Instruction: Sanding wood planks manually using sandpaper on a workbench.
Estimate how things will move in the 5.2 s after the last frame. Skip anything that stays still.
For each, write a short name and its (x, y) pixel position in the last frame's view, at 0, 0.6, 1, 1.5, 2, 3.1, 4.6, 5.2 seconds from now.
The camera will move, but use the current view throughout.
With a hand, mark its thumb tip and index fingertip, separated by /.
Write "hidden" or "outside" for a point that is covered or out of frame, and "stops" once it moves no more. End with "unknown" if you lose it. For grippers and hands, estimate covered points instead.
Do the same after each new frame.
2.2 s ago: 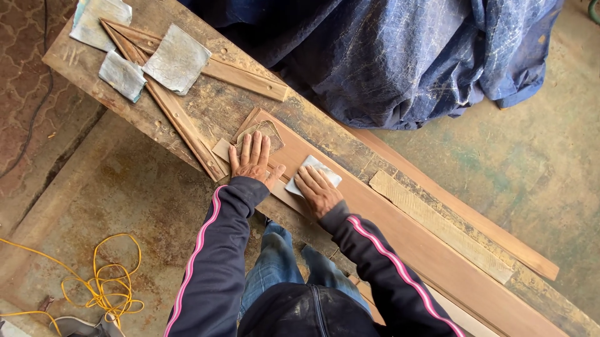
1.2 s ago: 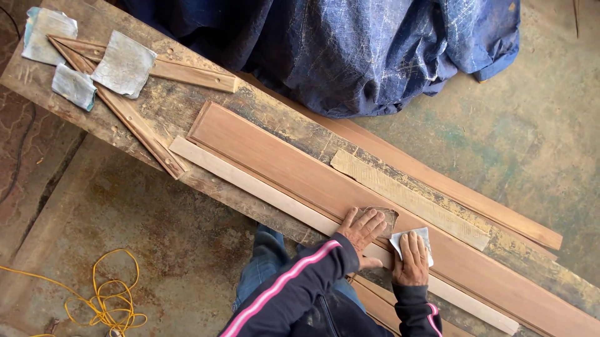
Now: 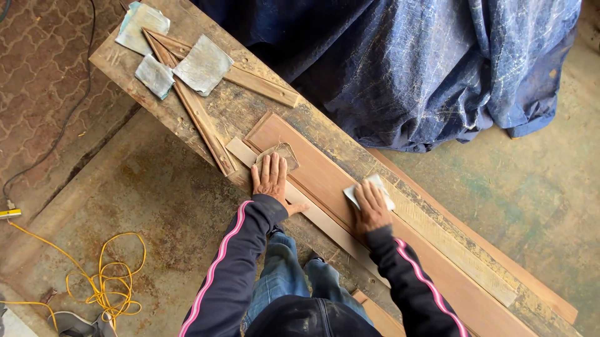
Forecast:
folded white-grey sandpaper: (369, 195) (354, 187) (340, 168) (295, 132) (296, 139) (365, 206) (426, 259) (442, 280)
worn brown sanding pad: (278, 160) (275, 159) (253, 152) (247, 149) (246, 148) (240, 152) (241, 155) (242, 158)
left hand: (306, 205)/(280, 156) (301, 200)/(278, 154) (283, 195)/(258, 148) (278, 189)/(250, 145) (275, 186)/(247, 144) (266, 199)/(243, 151) (264, 202)/(244, 154) (269, 200)/(242, 156)
right hand: (356, 205)/(358, 187) (344, 193)/(344, 177) (334, 185)/(328, 164) (287, 144)/(283, 125) (284, 151)/(282, 133) (353, 205)/(359, 192) (416, 256)/(430, 245) (431, 274)/(443, 266)

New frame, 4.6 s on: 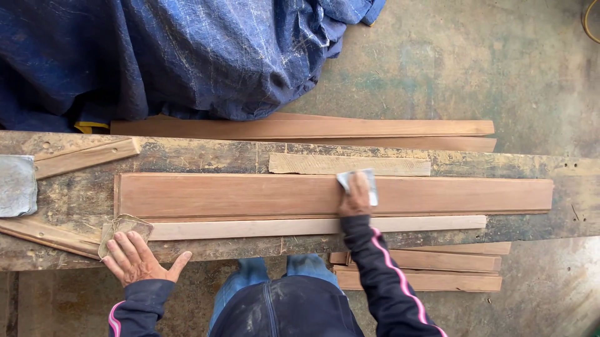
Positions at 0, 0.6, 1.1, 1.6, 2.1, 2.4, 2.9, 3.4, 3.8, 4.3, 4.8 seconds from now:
folded white-grey sandpaper: (357, 187) (379, 193) (390, 209) (437, 198) (253, 206) (146, 194) (135, 188) (129, 185) (256, 196) (285, 210) (438, 210)
worn brown sanding pad: (126, 236) (131, 237) (132, 238) (131, 238) (189, 245) (189, 246) (202, 240) (199, 239) (197, 237) (171, 229) (362, 200)
left hand: (188, 256)/(129, 232) (193, 249)/(132, 233) (194, 252)/(131, 235) (192, 250)/(130, 234) (241, 263)/(188, 242) (233, 265)/(188, 242) (219, 253)/(204, 235) (213, 252)/(202, 232) (209, 250)/(198, 231) (177, 252)/(164, 232) (374, 232)/(356, 193)
right hand: (349, 191)/(352, 175) (369, 195)/(373, 182) (381, 214)/(384, 198) (427, 197)/(431, 187) (255, 222)/(238, 213) (155, 211)/(135, 205) (144, 205)/(120, 199) (137, 200)/(113, 196) (265, 208)/(243, 201) (279, 227)/(270, 209) (425, 209)/(430, 198)

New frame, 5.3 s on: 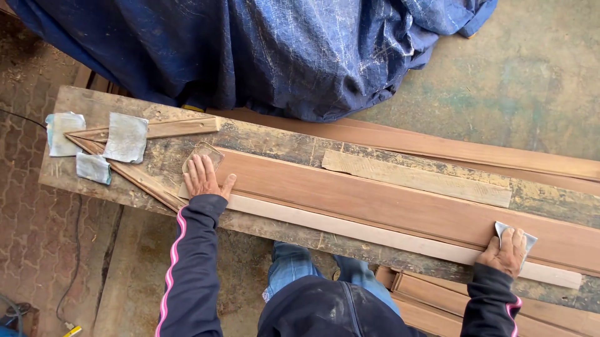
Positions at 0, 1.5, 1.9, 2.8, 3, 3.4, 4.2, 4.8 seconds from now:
folded white-grey sandpaper: (515, 242) (307, 205) (426, 235) (540, 241) (446, 212) (527, 230) outside outside
worn brown sanding pad: (203, 160) (207, 159) (206, 158) (438, 206) (391, 198) (377, 195) (507, 217) (475, 209)
left hand: (240, 178)/(207, 155) (224, 203)/(208, 159) (220, 203)/(208, 158) (434, 256)/(447, 205) (396, 246)/(398, 196) (385, 243)/(382, 193) (497, 268)/(512, 216) (471, 260)/(484, 206)
right hand: (492, 237)/(501, 229) (298, 217)/(300, 194) (407, 221)/(422, 215) (525, 231)/(544, 225) (435, 223)/(447, 202) (508, 228)/(527, 215) (592, 247)/outside (581, 240)/(595, 236)

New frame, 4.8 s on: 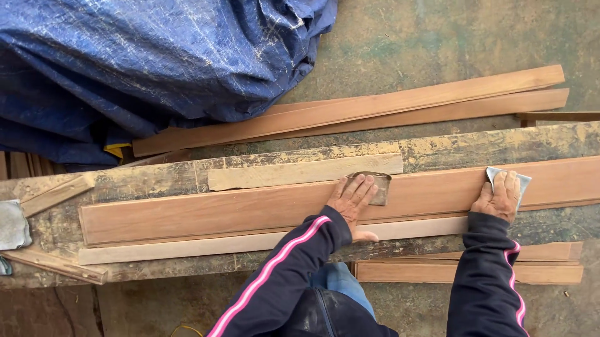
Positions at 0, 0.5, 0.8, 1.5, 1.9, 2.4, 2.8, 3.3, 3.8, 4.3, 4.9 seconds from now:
folded white-grey sandpaper: (508, 185) (320, 195) (367, 196) (372, 198) (358, 187) (457, 184) outside (557, 186) (431, 197) (428, 185) (349, 195)
worn brown sanding pad: (368, 189) (170, 215) (166, 216) (165, 213) (287, 200) (400, 180) (400, 180) (391, 185) (366, 200) (344, 208) (288, 212)
left hand: (377, 241)/(374, 185) (206, 246)/(170, 211) (207, 248)/(165, 213) (205, 248)/(165, 210) (314, 247)/(289, 196) (416, 233)/(408, 177) (415, 233)/(408, 178) (406, 235)/(397, 183) (382, 247)/(371, 198) (367, 251)/(350, 204) (325, 245)/(292, 207)
right hand: (484, 183)/(495, 174) (314, 211)/(306, 189) (353, 198)/(360, 181) (356, 194)/(368, 182) (345, 203)/(345, 181) (440, 196)/(448, 175) (571, 164)/(586, 153) (539, 187)/(550, 172) (421, 215)/(420, 192) (412, 200)/(415, 179) (350, 216)/(338, 196)

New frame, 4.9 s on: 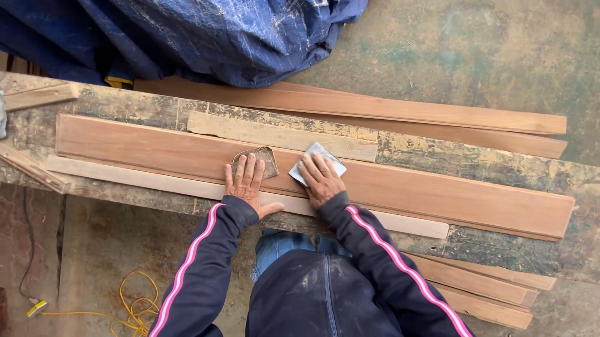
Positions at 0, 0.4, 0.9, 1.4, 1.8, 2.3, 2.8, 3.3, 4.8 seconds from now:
folded white-grey sandpaper: (317, 166) (429, 188) (411, 206) (423, 200) (447, 217) (466, 203) (397, 201) (299, 179) (341, 198)
worn brown sanding pad: (254, 166) (256, 166) (255, 163) (256, 160) (254, 160) (255, 161) (197, 162) (194, 164) (145, 148)
left hand: (282, 208)/(260, 161) (281, 209)/(260, 162) (279, 207)/(260, 161) (276, 207)/(259, 159) (275, 206)/(258, 158) (279, 206)/(260, 160) (233, 194)/(199, 156) (227, 202)/(195, 158) (169, 193)/(147, 145)
right hand: (313, 186)/(306, 163) (407, 196)/(409, 178) (399, 222)/(398, 199) (409, 211)/(413, 191) (426, 217)/(444, 205) (446, 202)/(461, 190) (380, 214)/(377, 194) (295, 200)/(283, 180) (323, 196)/(331, 185)

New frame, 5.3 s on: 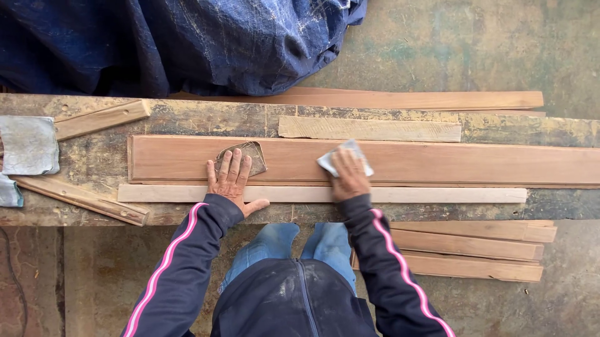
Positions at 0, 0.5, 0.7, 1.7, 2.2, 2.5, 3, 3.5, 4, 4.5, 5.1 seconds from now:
folded white-grey sandpaper: (345, 161) (289, 160) (341, 168) (228, 162) (319, 160) (289, 148) (272, 168) (412, 182) (495, 186) (477, 167) (453, 173)
worn brown sanding pad: (241, 161) (238, 160) (193, 161) (182, 161) (182, 162) (181, 161) (182, 159) (183, 156) (297, 157) (370, 151) (367, 150)
left hand: (267, 204)/(246, 156) (266, 203)/(244, 155) (229, 206)/(198, 156) (222, 201)/(183, 153) (224, 205)/(184, 156) (222, 206)/(184, 157) (223, 206)/(186, 156) (221, 207)/(185, 155) (328, 205)/(298, 156) (393, 199)/(375, 146) (394, 197)/(371, 147)
right hand: (329, 174)/(334, 153) (270, 177)/(273, 155) (334, 187)/(329, 167) (229, 182)/(209, 167) (307, 175)/(306, 156) (281, 168)/(275, 147) (262, 188)/(256, 166) (395, 180)/(407, 168) (479, 186)/(490, 174) (461, 183)/(468, 162) (445, 190)/(442, 170)

